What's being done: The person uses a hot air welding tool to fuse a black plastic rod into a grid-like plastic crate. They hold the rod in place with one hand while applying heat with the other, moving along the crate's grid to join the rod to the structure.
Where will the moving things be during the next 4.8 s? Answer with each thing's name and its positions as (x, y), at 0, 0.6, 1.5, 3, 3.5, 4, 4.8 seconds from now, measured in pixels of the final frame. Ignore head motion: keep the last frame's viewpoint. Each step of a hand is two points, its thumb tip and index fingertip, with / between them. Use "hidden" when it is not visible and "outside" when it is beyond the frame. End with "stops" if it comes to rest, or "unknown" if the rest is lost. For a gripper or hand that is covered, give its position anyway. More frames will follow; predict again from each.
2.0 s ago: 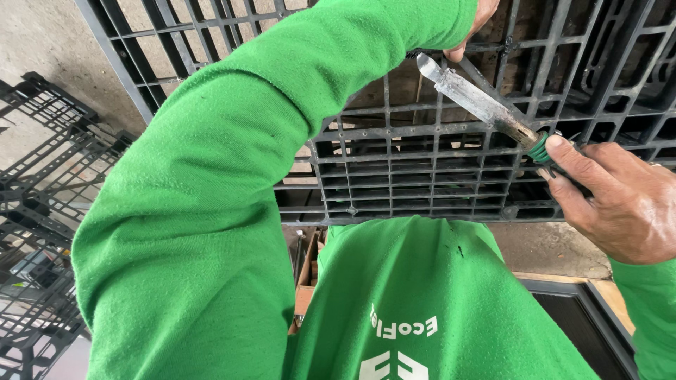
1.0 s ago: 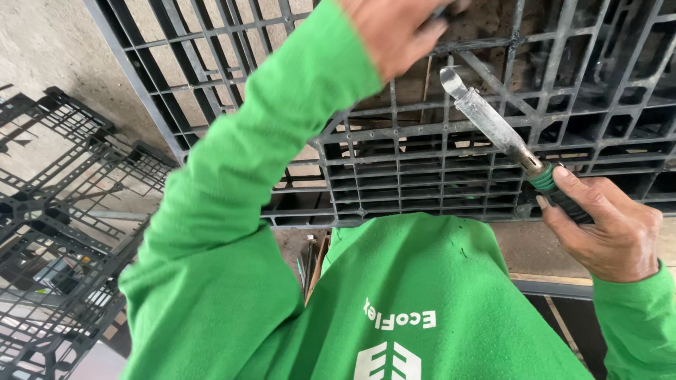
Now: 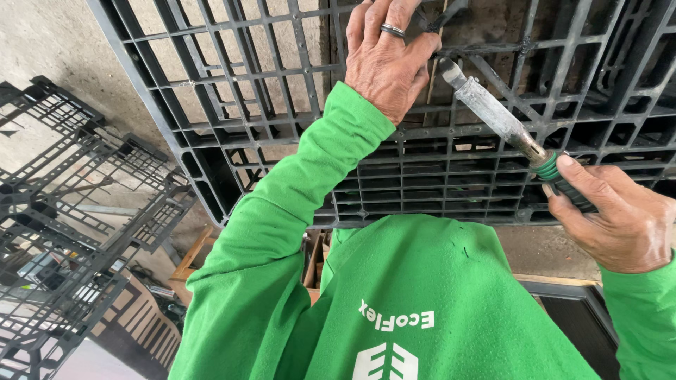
welding tool with green and black handle: (521, 138) (525, 130) (535, 113) (544, 102) (565, 107) (568, 105) (558, 101)
black plastic rod: (417, 21) (420, 23) (431, 33) (434, 30) (435, 8) (438, 9) (416, 15)
left hand: (420, 68)/(433, 40) (421, 69)/(433, 43) (430, 48)/(431, 29) (432, 39)/(433, 27) (440, 37)/(454, 17) (443, 42)/(454, 24) (434, 52)/(443, 24)
right hand: (556, 191)/(562, 155) (563, 179)/(567, 145) (567, 163)/(577, 127) (582, 146)/(594, 116) (602, 155)/(615, 121) (607, 151)/(618, 114) (598, 148)/(606, 111)

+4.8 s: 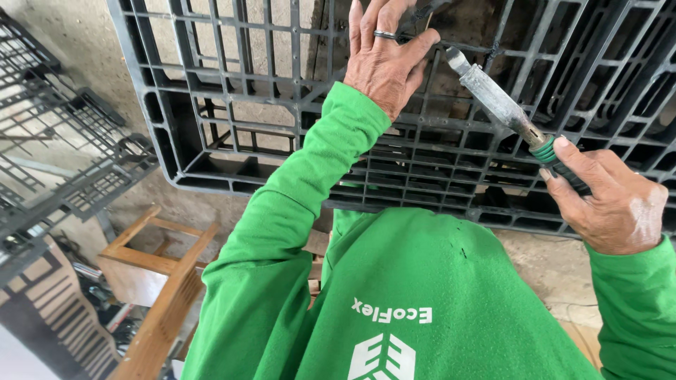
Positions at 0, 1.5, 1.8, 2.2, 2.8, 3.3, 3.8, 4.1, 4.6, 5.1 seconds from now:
welding tool with green and black handle: (522, 126) (475, 168) (480, 163) (496, 159) (508, 158) (508, 157) (508, 158) (508, 157) (508, 157) (494, 164)
left hand: (420, 62)/(433, 36) (405, 53)/(417, 39) (405, 57)/(414, 44) stops
right hand: (549, 174)/(560, 140) (483, 220)/(470, 195) (492, 215)/(485, 202) (513, 208)/(505, 187) (527, 209)/(526, 177) (528, 209)/(528, 176) (528, 210)/(527, 176) (527, 210)/(527, 177) (527, 210)/(527, 178) (504, 214)/(498, 190)

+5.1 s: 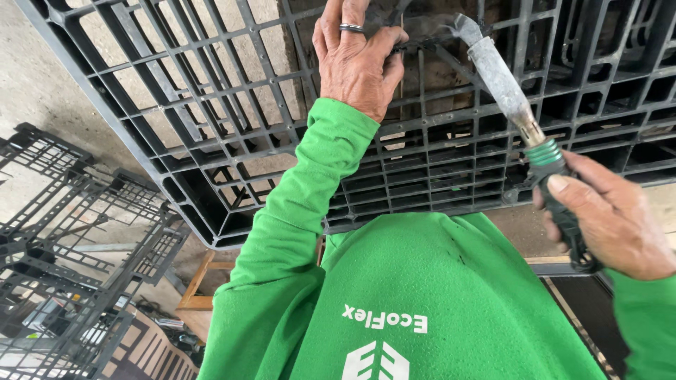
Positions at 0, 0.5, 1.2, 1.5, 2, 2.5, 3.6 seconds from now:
welding tool with green and black handle: (530, 131) (524, 137) (524, 143) (526, 133) (531, 127) (522, 147) (503, 154)
black plastic rod: (384, 18) (384, 12) outside outside outside outside (372, 2)
left hand: (396, 53)/(398, 39) (398, 51)/(399, 34) (435, 33)/outside (446, 26)/(450, 5) (436, 26)/(439, 7) (435, 29)/(442, 10) (387, 5)/outside
right hand: (558, 183)/(543, 156) (542, 190)/(525, 168) (531, 220)/(553, 175) (544, 208)/(547, 163) (550, 205)/(554, 159) (518, 220)/(548, 176) (527, 218)/(514, 174)

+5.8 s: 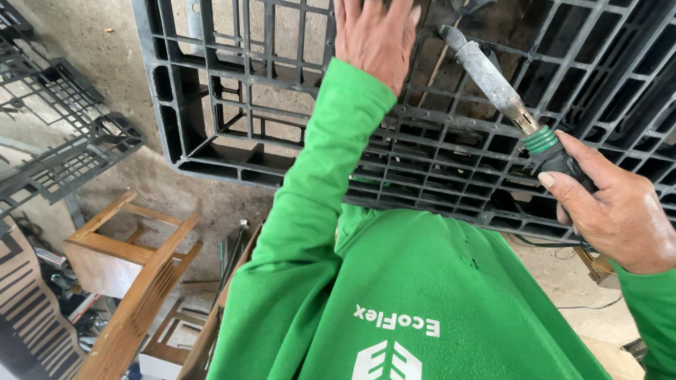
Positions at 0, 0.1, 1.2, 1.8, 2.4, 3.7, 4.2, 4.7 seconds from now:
welding tool with green and black handle: (523, 118) (525, 115) (448, 146) (452, 147) (447, 150) (445, 145) (450, 147) (455, 148)
right hand: (546, 182)/(554, 135) (550, 180)/(557, 133) (431, 208)/(462, 170) (434, 210)/(467, 172) (434, 206)/(466, 167) (434, 204)/(461, 163) (434, 208)/(462, 168) (437, 211)/(468, 172)

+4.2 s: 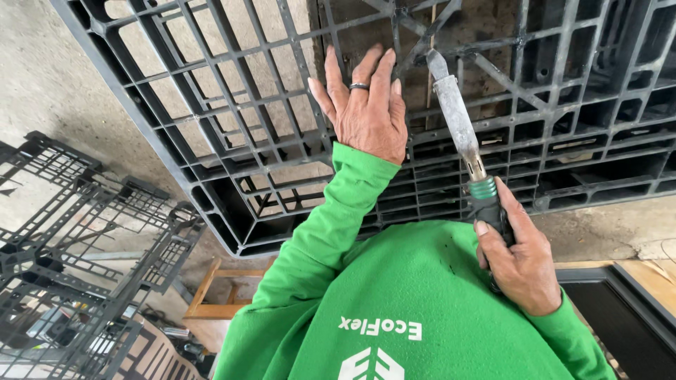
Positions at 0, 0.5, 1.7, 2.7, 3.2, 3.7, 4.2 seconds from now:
welding tool with green and black handle: (473, 163) (479, 161) (491, 161) (484, 163) (478, 163) (481, 154) (581, 98)
right hand: (480, 226)/(494, 178) (484, 226)/(502, 178) (492, 228)/(510, 181) (486, 230)/(508, 180) (482, 231)/(501, 180) (496, 222)/(506, 172) (634, 170)/(636, 110)

